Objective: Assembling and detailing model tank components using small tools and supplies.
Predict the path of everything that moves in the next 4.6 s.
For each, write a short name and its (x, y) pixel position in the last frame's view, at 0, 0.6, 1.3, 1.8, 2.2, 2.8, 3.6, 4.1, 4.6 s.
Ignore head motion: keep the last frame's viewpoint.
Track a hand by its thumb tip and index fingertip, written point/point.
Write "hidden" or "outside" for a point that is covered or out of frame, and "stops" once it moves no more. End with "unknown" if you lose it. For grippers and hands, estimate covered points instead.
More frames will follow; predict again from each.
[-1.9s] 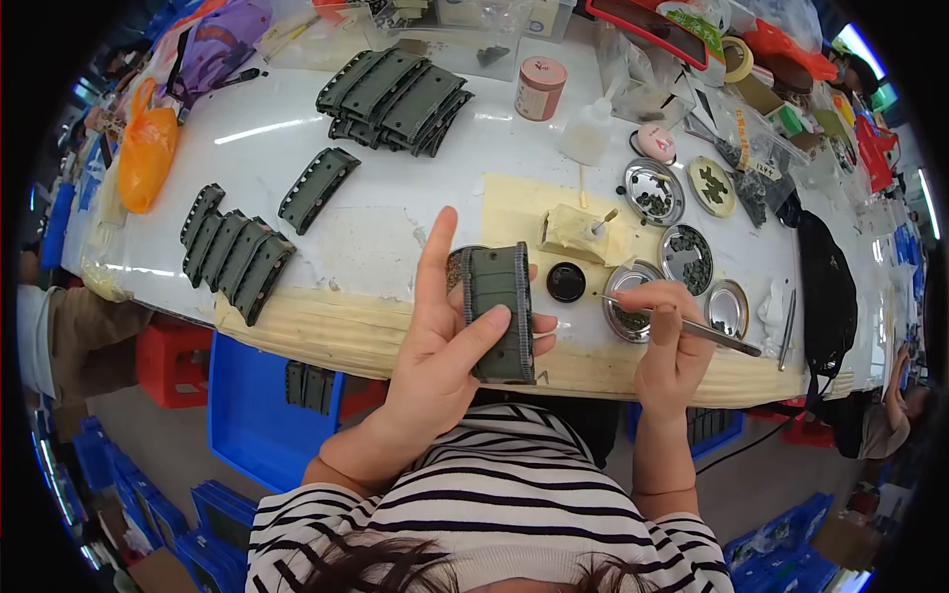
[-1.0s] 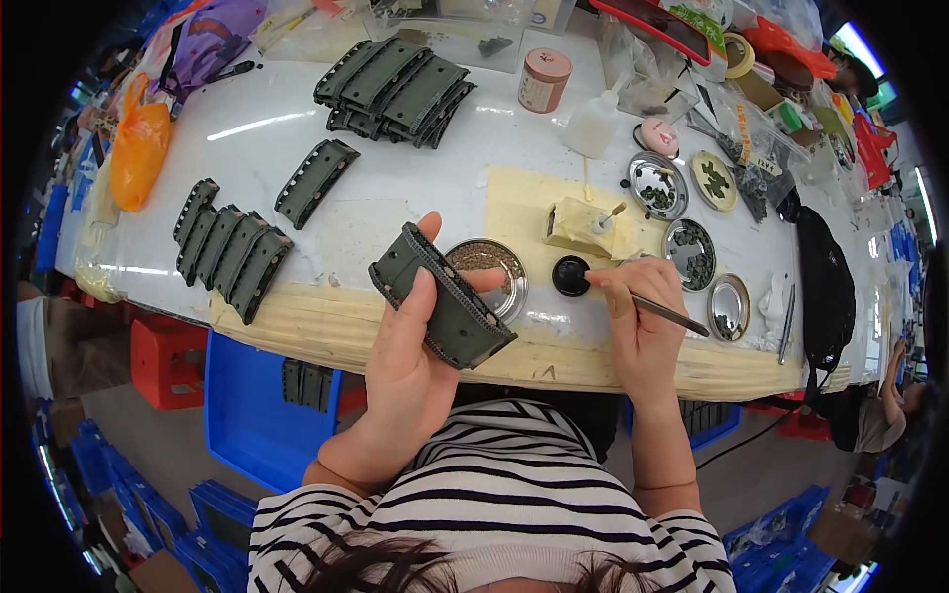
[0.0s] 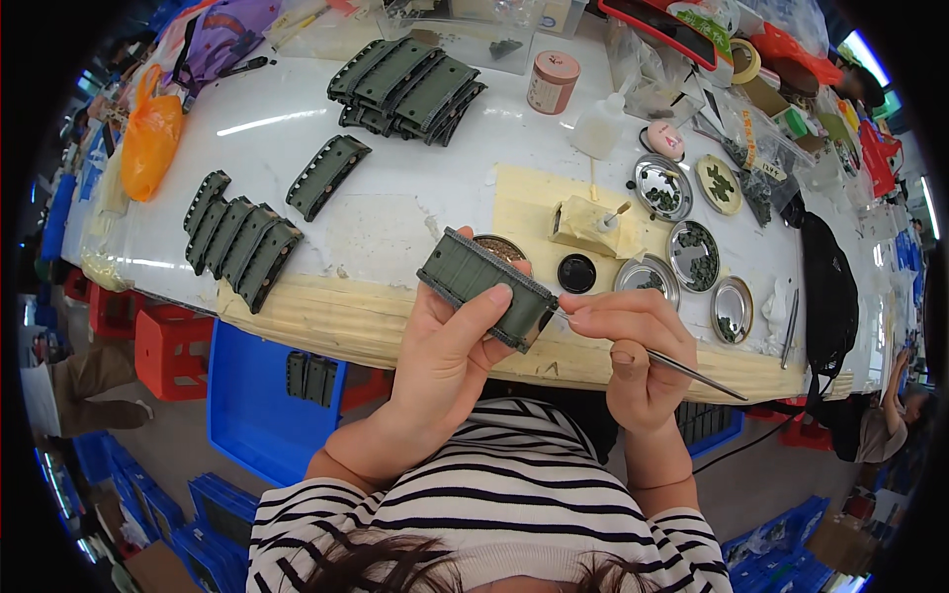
green model tank hull: (486, 291) (488, 292) (494, 293) (508, 297) (510, 296) (517, 301) stops
metal tweezers: (655, 356) (649, 362) (640, 371) (647, 409) (642, 406) (643, 396) (643, 401) (640, 408) (639, 414)
left hand: (497, 292)/(469, 235) (500, 292)/(469, 237) (503, 289)/(480, 241) (502, 291)/(513, 240) (510, 292)/(517, 242) (517, 296)/(527, 252) (513, 296)/(522, 245) (522, 304)/(526, 253) (521, 305)/(520, 238)
right hand: (597, 339)/(579, 318) (587, 339)/(577, 315) (582, 346)/(576, 320) (575, 401)/(587, 356) (569, 399)/(586, 352) (579, 403)/(583, 356) (587, 414)/(584, 356) (582, 395)/(582, 370) (579, 441)/(586, 375)

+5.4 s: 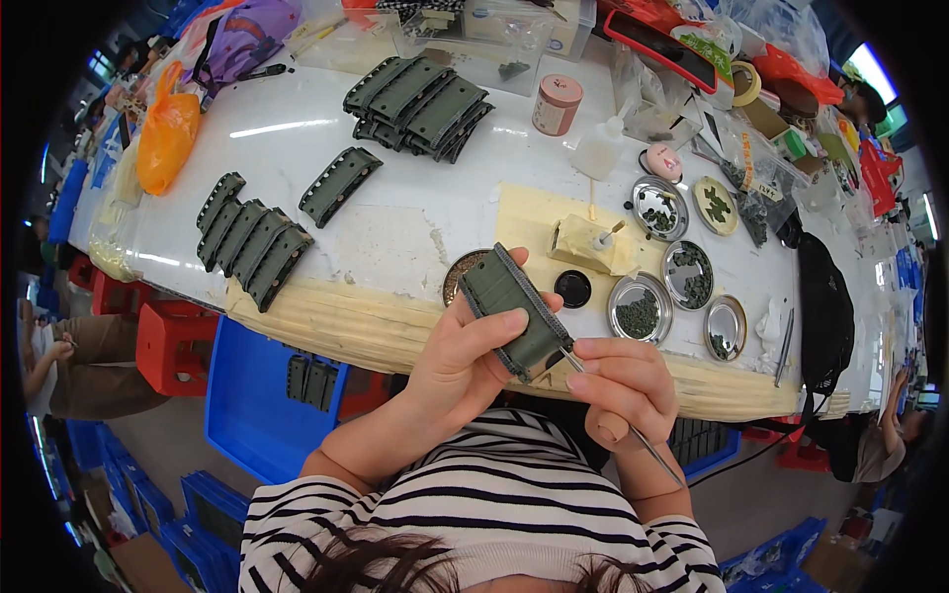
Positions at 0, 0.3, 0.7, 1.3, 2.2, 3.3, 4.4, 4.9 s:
green model tank hull: (515, 311) (516, 314) (497, 280) (503, 260) (406, 278) (502, 314) (518, 316) (515, 324)
metal tweezers: (627, 420) (626, 422) (668, 393) (628, 412) (554, 303) (610, 359) (584, 397) (654, 356)
left hand: (516, 315)/(521, 257) (518, 317)/(520, 259) (445, 260)/(497, 222) (429, 241)/(508, 231) (404, 272)/(391, 216) (496, 292)/(511, 325) (505, 289)/(526, 317) (512, 306)/(526, 264)
right hand: (575, 397)/(574, 375) (574, 401)/(573, 377) (670, 438)/(629, 358) (556, 424)/(569, 355) (510, 297)/(515, 288) (530, 359)/(527, 316) (519, 399)/(529, 330) (636, 338)/(598, 315)

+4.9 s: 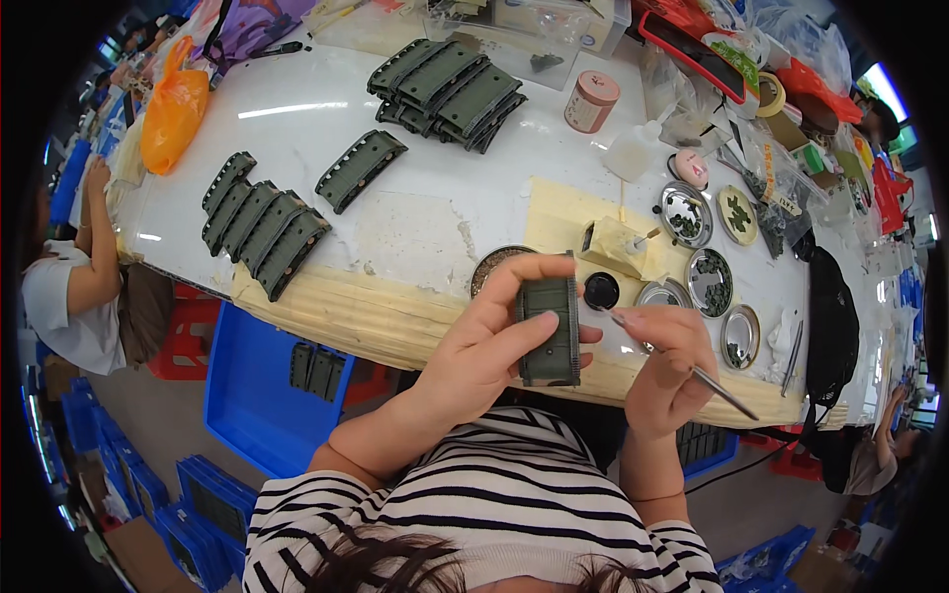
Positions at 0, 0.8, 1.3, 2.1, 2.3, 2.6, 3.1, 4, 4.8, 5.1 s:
green model tank hull: (549, 326) (504, 304) (517, 304) (520, 302) (519, 302) (520, 304) (529, 307) (532, 306) (533, 286) (541, 263)
metal tweezers: (688, 366) (670, 325) (687, 399) (659, 402) (657, 402) (651, 413) (642, 435) (638, 450) (684, 446) (665, 450)
left hand: (548, 308)/(561, 264) (496, 297)/(495, 245) (503, 281)/(508, 239) (509, 283)/(504, 245) (510, 283)/(506, 247) (512, 285)/(504, 251) (514, 287)/(510, 245) (515, 289)/(517, 236) (444, 224)/(536, 235) (461, 217)/(547, 251)
right hand: (673, 348)/(633, 321) (636, 297)/(628, 293) (669, 393)/(621, 363) (618, 386)/(592, 361) (614, 387)/(589, 362) (601, 391)/(585, 365) (592, 406)/(590, 381) (564, 437)/(586, 393) (701, 493)/(649, 403) (640, 436)/(627, 402)

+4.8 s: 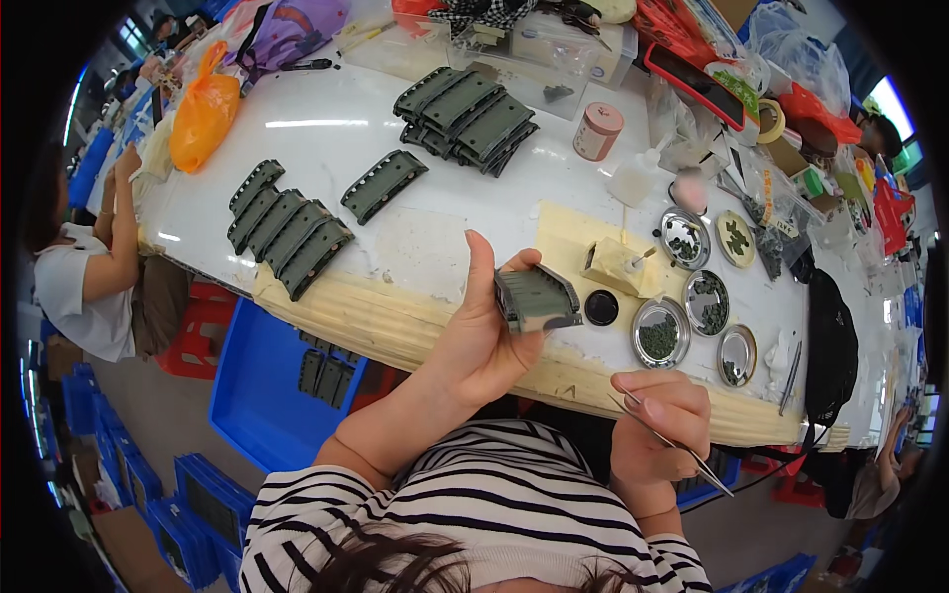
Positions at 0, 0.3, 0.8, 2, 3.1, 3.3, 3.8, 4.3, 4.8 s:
green model tank hull: (537, 298) (544, 277) (549, 277) (518, 302) hidden hidden (521, 307) (550, 282) (562, 292)
metal tweezers: (672, 442) (654, 446) (645, 446) (637, 419) (638, 427) (639, 426) (636, 424) (677, 410) (666, 397)
left hand: (458, 239)/(541, 252) (474, 233)/(550, 267) (479, 237)/(551, 267) (493, 281)/(482, 241) unknown
right hand: (689, 487)/(639, 401) (631, 433)/(618, 400) (589, 434)/(602, 391) (608, 423)/(586, 370) (592, 454)/(583, 382) (589, 443)/(584, 381) (592, 434)/(578, 381) (670, 432)/(662, 358) (637, 391)/(636, 342)

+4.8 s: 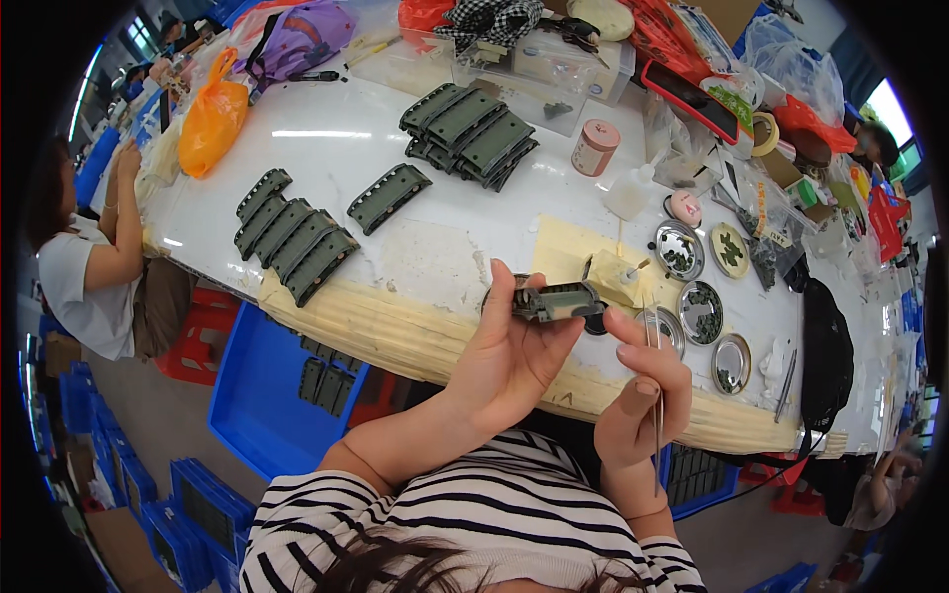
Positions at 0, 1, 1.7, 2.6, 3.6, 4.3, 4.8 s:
green model tank hull: (558, 301) (561, 390) (558, 377) (561, 363) (564, 374) (570, 375) (564, 395)
metal tweezers: (657, 399) (742, 379) (701, 322) (642, 413) (652, 409) (633, 424) (655, 431)
tiny dark green part: hidden hidden hidden hidden (620, 343) (604, 354) hidden
left hand: (481, 268)/(543, 277) (562, 407)/(586, 363) (565, 380)/(572, 305) (571, 359)/(584, 365) (571, 385)/(566, 302) (576, 398)/(568, 305) (583, 397)/(580, 312)
right hand: (629, 393)/(627, 347) (748, 369)/(748, 357) (711, 322)/(712, 313) (584, 372)/(593, 355) (618, 350)/(634, 340) (608, 360)/(620, 344) (614, 378)/(619, 357)

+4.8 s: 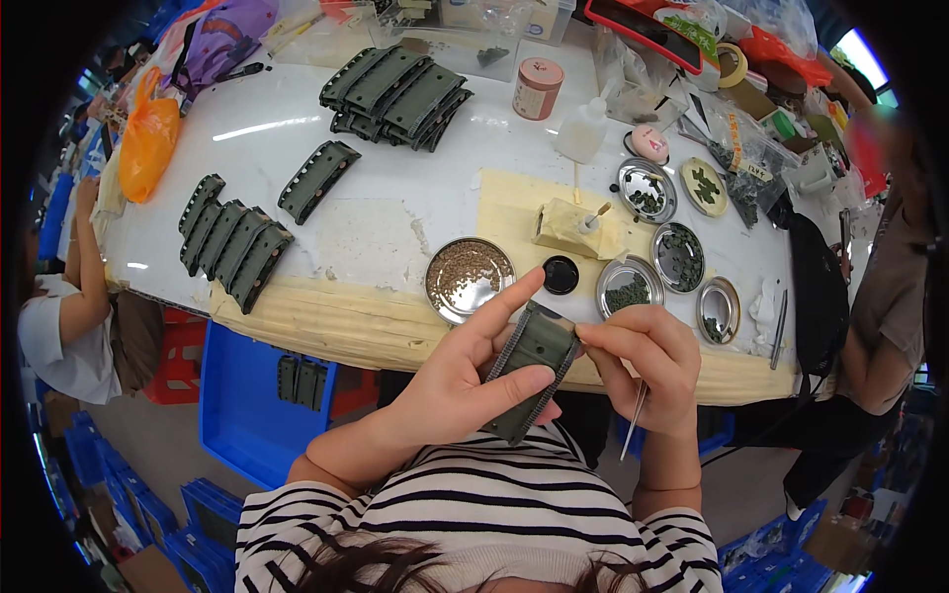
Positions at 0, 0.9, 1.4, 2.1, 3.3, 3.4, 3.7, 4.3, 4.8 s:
green model tank hull: (529, 371) (532, 360) (538, 353) (531, 348) (517, 322) (517, 322) (524, 326) (543, 326) (552, 326)
metal tweezers: (638, 403) (678, 389) (735, 337) (750, 327) (590, 422) (592, 421) stops
left hand: (550, 373)/(539, 274) (545, 370)/(545, 293) (541, 367)/(545, 330) (539, 363)/(554, 300) (537, 328)/(542, 335) (535, 329)/(539, 336) (536, 335)/(529, 276) (533, 349)/(548, 265) (535, 356)/(554, 268)
right hand: (586, 345)/(588, 323) (617, 346)/(638, 312) (733, 338)/(734, 322) (731, 311)/(732, 301) (569, 351)/(565, 316) (561, 349)/(565, 320) (566, 340)/(578, 325) (568, 327)/(585, 307) (576, 342)/(580, 307)

